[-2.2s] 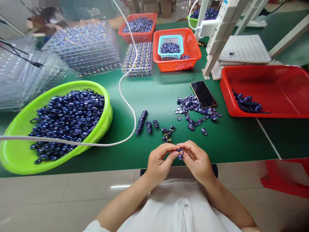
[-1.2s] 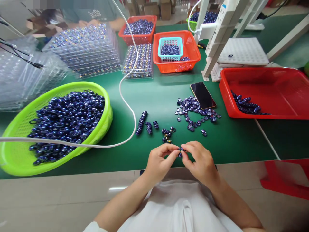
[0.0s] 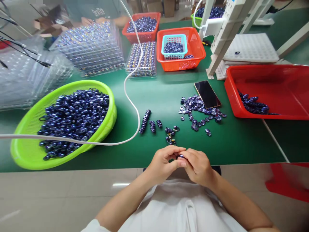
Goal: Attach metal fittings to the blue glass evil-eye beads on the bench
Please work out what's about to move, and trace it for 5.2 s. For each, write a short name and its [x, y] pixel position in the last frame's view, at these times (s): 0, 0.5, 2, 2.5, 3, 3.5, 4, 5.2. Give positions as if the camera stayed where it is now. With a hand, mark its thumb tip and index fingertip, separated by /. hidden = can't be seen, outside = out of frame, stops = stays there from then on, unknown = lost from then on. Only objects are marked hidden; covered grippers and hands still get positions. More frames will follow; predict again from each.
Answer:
blue ring-shaped bead: hidden hidden hidden hidden hidden hidden [156, 135] [177, 144]
small gold metal fitting: hidden hidden [187, 149] [183, 162] [183, 159] [184, 157] [182, 158] [178, 155]
left hand: [188, 163]/[187, 152] [112, 131]/[105, 124] [186, 153]/[188, 148] [186, 164]/[185, 162] [186, 170]/[184, 169] [156, 133]/[157, 130] [155, 137]/[159, 136] [176, 144]/[173, 142]
right hand: [183, 159]/[179, 156] [184, 155]/[177, 144] [193, 147]/[189, 151] [184, 166]/[180, 159] [187, 164]/[182, 168] [189, 156]/[188, 158] [187, 157]/[187, 160] [183, 156]/[181, 156]

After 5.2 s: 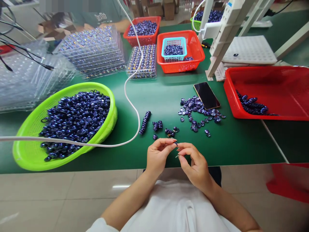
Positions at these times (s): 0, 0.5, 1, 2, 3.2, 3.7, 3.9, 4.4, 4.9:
blue ring-shaped bead: [176, 144] [177, 149] [181, 151] [181, 153] [177, 154] [183, 153] [183, 152] [185, 156] [186, 153]
small gold metal fitting: [177, 156] [178, 155] [183, 151] hidden [178, 152] [183, 151] [184, 150] stops
left hand: [176, 144]/[172, 143] [179, 150]/[180, 143] [181, 155]/[184, 148] [182, 155]/[183, 148] [179, 150]/[178, 148] [183, 153]/[185, 147] [182, 153]/[185, 148] [185, 157]/[186, 152] [185, 152]/[183, 147]
right hand: [182, 156]/[180, 157] [183, 156]/[181, 157] [186, 149]/[186, 149] [185, 151]/[186, 156] [185, 156]/[182, 154] [187, 151]/[186, 153] [186, 150]/[187, 153] [185, 151]/[188, 155] [190, 153]/[187, 151]

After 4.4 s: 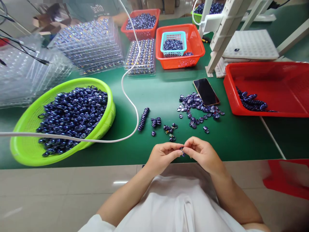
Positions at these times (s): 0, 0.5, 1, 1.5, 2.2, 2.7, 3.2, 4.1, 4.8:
small blue bead cap: [205, 129] [205, 129] [205, 129] [205, 129] [205, 129] [205, 129] [205, 129] [205, 129] [201, 134]
left hand: [183, 153]/[184, 148] [183, 148]/[181, 143] [181, 147]/[181, 145] [180, 150]/[181, 149] [177, 150]/[182, 148] [178, 151]/[183, 149] [180, 150]/[185, 148] [182, 151]/[187, 150] [179, 147]/[181, 145]
right hand: [183, 147]/[186, 151] [188, 149]/[185, 147] [187, 152]/[182, 148] [186, 152]/[182, 150] [185, 151]/[182, 148] [186, 151]/[183, 151] [188, 149]/[185, 151] [187, 149]/[186, 152] [205, 135]/[201, 131]

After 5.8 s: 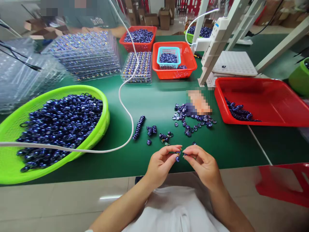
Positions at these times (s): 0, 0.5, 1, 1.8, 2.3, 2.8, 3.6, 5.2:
blue ring-shaped bead: [178, 157] [173, 158] [171, 157] [178, 156] [177, 160] [178, 158] [177, 161] hidden
small blue bead cap: [184, 155] [180, 152] [179, 155] [177, 153] hidden hidden hidden hidden
left hand: [178, 155]/[180, 152] [174, 156]/[175, 152] [172, 154]/[172, 151] [174, 157]/[178, 152] [174, 159]/[178, 156] [173, 158]/[179, 155] [176, 158]/[177, 157] [81, 125]/[61, 117]
right hand: [187, 156]/[186, 154] [182, 155]/[179, 152] [182, 157]/[180, 156] [179, 154]/[177, 153] [178, 157]/[173, 153] [179, 155]/[174, 152] [180, 160]/[177, 155] [177, 139]/[171, 134]

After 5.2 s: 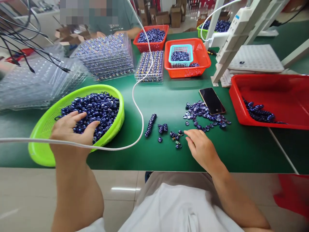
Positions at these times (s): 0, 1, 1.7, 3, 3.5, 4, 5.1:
blue ring-shaped bead: [160, 140] [160, 140] [160, 140] [160, 140] [160, 142] [160, 143] [185, 155]
small blue bead shell: hidden [191, 164] [187, 161] hidden hidden [166, 141] [166, 141]
left hand: [102, 120]/[87, 112] [187, 161]/[191, 160] [187, 161]/[186, 161] [163, 143]/[163, 138] [162, 143]/[165, 139] [166, 144]/[167, 137] [185, 158]/[187, 152]
right hand: [188, 138]/[182, 132] [192, 158]/[191, 159] [188, 163]/[188, 161] [194, 160]/[194, 162] [192, 160]/[192, 163] [193, 159]/[193, 162] [190, 156]/[191, 159]

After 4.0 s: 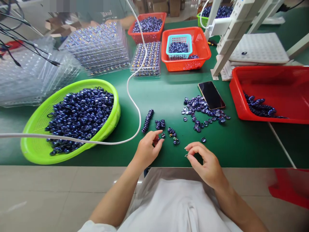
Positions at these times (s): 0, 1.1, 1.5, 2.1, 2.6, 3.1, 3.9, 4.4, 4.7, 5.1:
blue ring-shaped bead: [156, 139] [182, 151] stops
small gold metal fitting: [186, 155] [183, 152] [182, 152] [182, 152] [182, 152] [184, 150] [182, 151] [183, 150] [183, 149] hidden
left hand: [163, 141]/[164, 133] [182, 154]/[185, 148] [181, 155]/[187, 150] [180, 150]/[182, 145] [181, 151]/[181, 149] [183, 149]/[183, 147] [180, 150]/[183, 150] [181, 152]/[188, 146] [183, 153]/[188, 146] [184, 152]/[187, 150]
right hand: [190, 155]/[191, 159] [188, 152]/[188, 156] [184, 152]/[185, 154] [184, 149]/[184, 152] [188, 154]/[187, 154] [187, 151]/[186, 152] [186, 153]/[184, 153] [188, 152]/[183, 152] [187, 149]/[187, 153] [186, 152]/[185, 153]

